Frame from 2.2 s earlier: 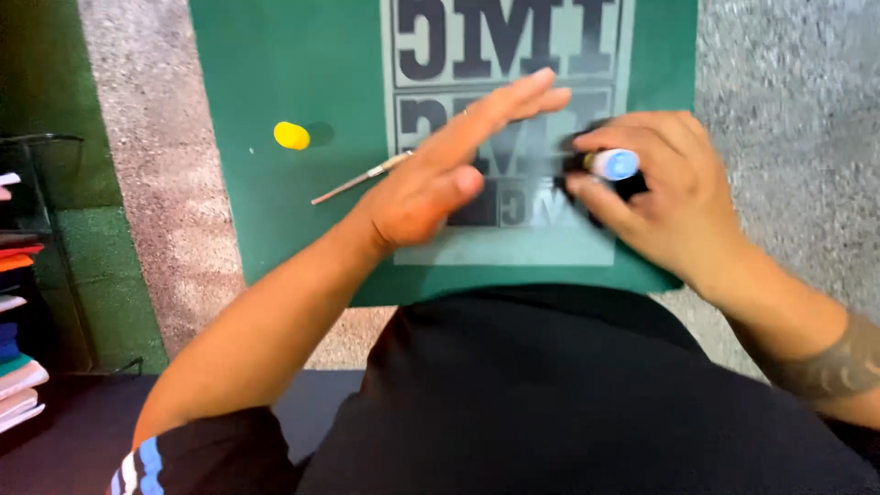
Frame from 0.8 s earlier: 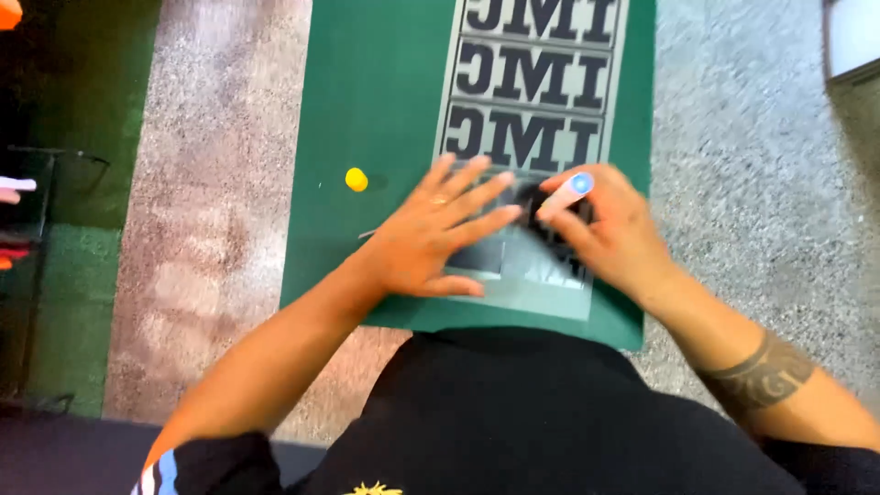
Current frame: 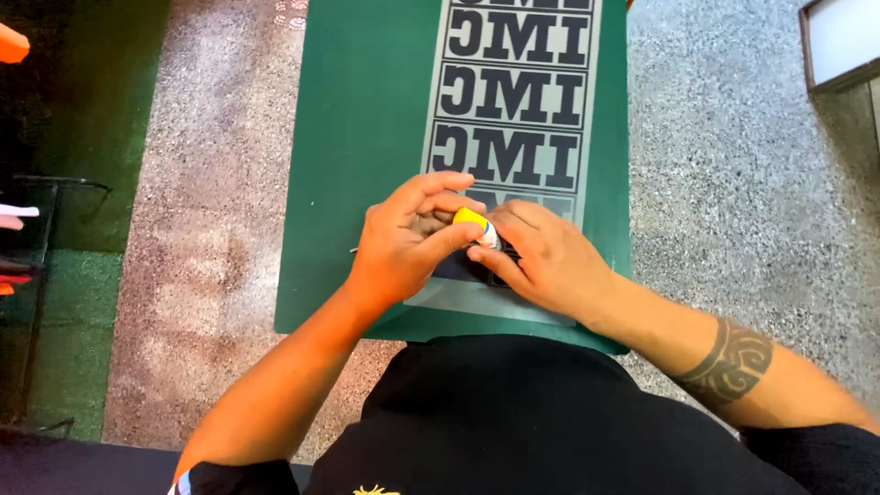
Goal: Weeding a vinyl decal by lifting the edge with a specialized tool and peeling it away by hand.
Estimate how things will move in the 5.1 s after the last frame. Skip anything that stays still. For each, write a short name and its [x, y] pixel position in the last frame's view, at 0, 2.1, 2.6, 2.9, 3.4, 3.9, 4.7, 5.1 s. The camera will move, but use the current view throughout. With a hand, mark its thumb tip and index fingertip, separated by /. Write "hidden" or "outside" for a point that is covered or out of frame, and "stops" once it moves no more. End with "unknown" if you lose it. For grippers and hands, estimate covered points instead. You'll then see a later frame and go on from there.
metal weeding hook tool: [355, 249] [317, 307] [279, 269] [304, 266] [370, 288] [374, 284] [378, 290] [379, 289]
left hand: [477, 229]/[466, 179] [306, 291]/[335, 278] [251, 252]/[276, 231] [297, 236]/[306, 225] [380, 257]/[389, 248] [378, 254]/[386, 245] [382, 256]/[390, 251] [384, 258]/[389, 251]

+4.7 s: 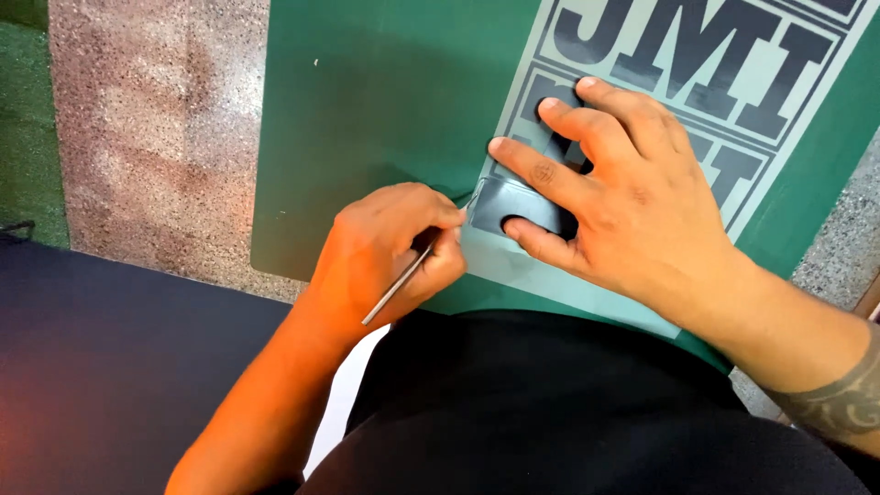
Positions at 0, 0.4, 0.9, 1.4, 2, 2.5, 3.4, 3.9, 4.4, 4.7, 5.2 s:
metal weeding hook tool: [418, 260] [419, 259] [430, 265] [423, 260] [426, 268] [430, 230] [431, 250] [413, 262] [416, 263] [422, 278] [427, 273]
black excess vinyl piece: [514, 209] [514, 209] [514, 209] [514, 209] [499, 222] [499, 224] [501, 213] [499, 218] [510, 212] [499, 224] [493, 216]
left hand: [434, 221]/[452, 224] [438, 225]/[452, 224] [435, 234]/[458, 235] [436, 221]/[454, 228] [429, 232]/[455, 236] [472, 241]/[482, 209] [485, 253]/[444, 260] [465, 254]/[424, 275] [455, 250]/[425, 277] [424, 271]/[435, 285] [427, 265]/[434, 285]
right hand: [502, 224]/[502, 150] [503, 218]/[502, 149] [504, 225]/[503, 149] [508, 227]/[505, 150] [509, 181]/[502, 183] [513, 180]/[524, 202] [521, 198]/[531, 201] [497, 227]/[506, 203] [487, 274]/[472, 221] [507, 209]/[490, 175] [523, 201]/[502, 208]

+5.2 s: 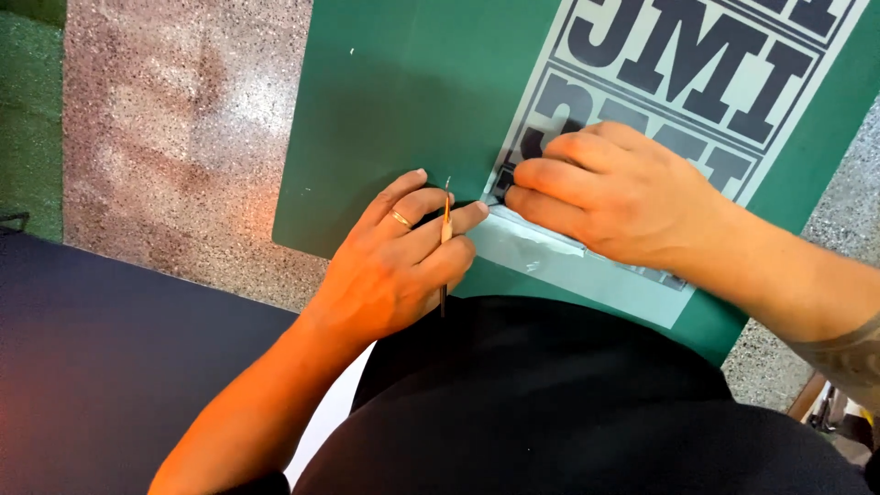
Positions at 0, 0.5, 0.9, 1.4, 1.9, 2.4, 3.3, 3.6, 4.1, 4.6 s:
metal weeding hook tool: [445, 245] [445, 244] [444, 240] [444, 239] [434, 235] [496, 251] [491, 247] [491, 249] [479, 210] [540, 199]
black excess vinyl piece: [509, 197] [542, 208] [540, 206] [567, 211] [582, 217] [583, 197] [601, 244] [621, 214] [605, 223] [586, 224]
left hand: [447, 236]/[452, 257] [445, 238]/[450, 261] [449, 231]/[446, 253] [451, 229]/[444, 253] [454, 232]/[445, 258] [506, 250]/[494, 263] [506, 253]/[491, 266] [507, 251]/[491, 267] [521, 230]/[496, 236] [551, 222]/[550, 218]
right hand: [537, 182]/[517, 191] [552, 177]/[539, 179] [579, 202]/[561, 207] [608, 222]/[597, 216] [611, 239]/[609, 226] [613, 160]/[618, 155] [627, 300]/[627, 287] [681, 201]/[689, 204] [672, 277]/[683, 260] [588, 215]/[595, 207]

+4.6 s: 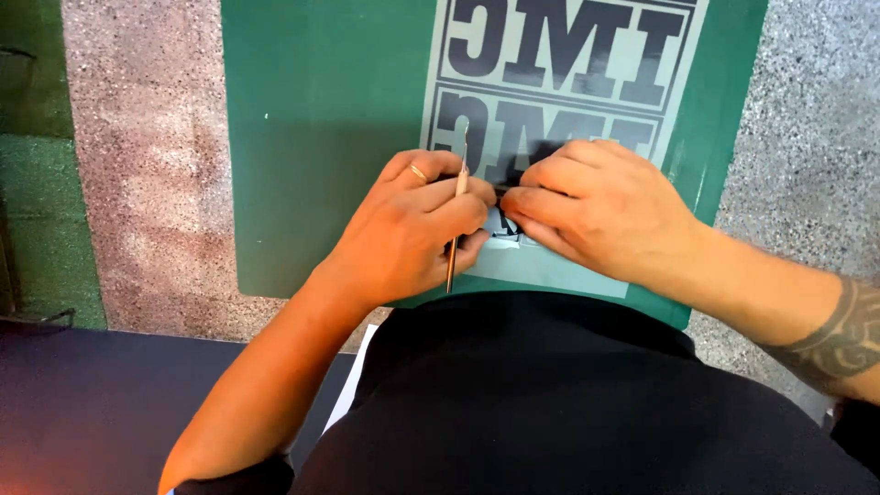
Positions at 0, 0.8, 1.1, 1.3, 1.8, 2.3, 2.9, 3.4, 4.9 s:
metal weeding hook tool: [458, 206] [462, 203] [463, 202] [463, 202] [463, 202] [488, 194] [521, 182] [599, 197] outside
black excess vinyl piece: [506, 220] [520, 235] [532, 237] [515, 234] [566, 272] hidden hidden hidden hidden
left hand: [476, 225]/[468, 222] [476, 224]/[477, 214] [475, 223]/[477, 214] [478, 225]/[476, 214] [473, 220]/[474, 217] [338, 164]/[414, 34] [576, 233]/[595, 104] [616, 266]/[662, 156] outside
right hand: [509, 211]/[514, 202] [539, 240]/[544, 230] [550, 222]/[557, 220] [526, 250]/[535, 244] [606, 283]/[602, 283] [728, 151]/[732, 141] [874, 253]/[861, 254] [687, 321]/[674, 339] outside

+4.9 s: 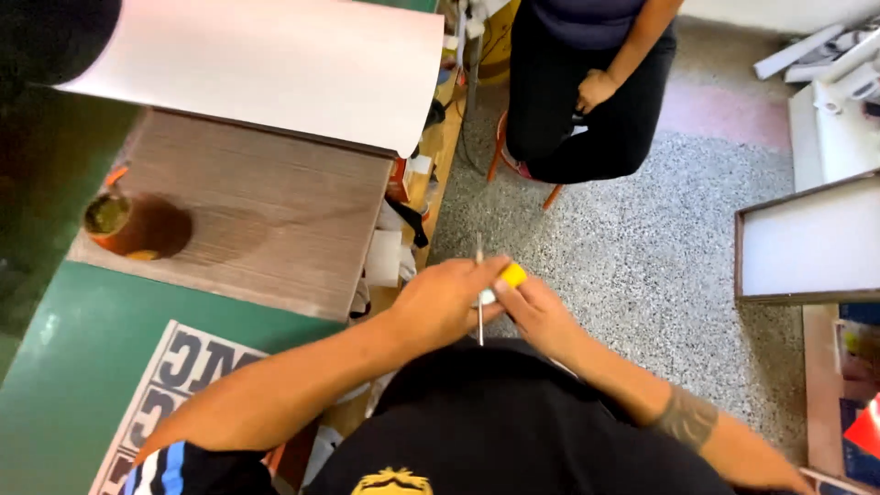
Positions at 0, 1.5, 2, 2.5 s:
metal weeding hook tool: [480, 292] hidden [397, 335] [285, 258]
right hand: [506, 286]/[491, 284] [469, 122]/[471, 113] [514, 216]/[503, 217] [695, 192]/[711, 201]

